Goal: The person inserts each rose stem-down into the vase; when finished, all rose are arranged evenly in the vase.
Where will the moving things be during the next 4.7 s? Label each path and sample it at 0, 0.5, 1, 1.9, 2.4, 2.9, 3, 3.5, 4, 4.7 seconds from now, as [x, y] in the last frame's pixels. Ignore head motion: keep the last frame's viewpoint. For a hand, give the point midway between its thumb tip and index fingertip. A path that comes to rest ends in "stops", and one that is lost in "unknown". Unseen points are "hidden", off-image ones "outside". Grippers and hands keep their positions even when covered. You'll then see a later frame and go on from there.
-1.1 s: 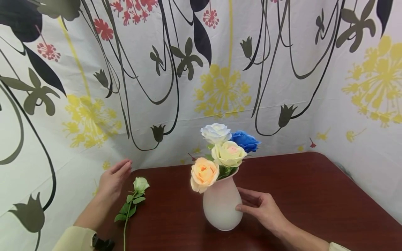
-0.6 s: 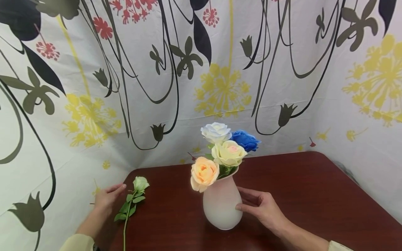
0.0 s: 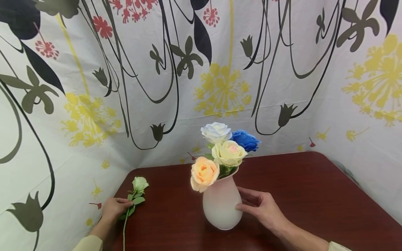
pale green rose: [133, 199] [133, 200] [133, 185] [106, 129] [118, 118] [150, 123] [156, 125] [180, 137] [187, 153] hidden
left hand: [135, 204] [134, 206] [135, 185] [124, 130] [137, 120] [163, 128] [169, 131] [196, 146] [200, 158] unknown

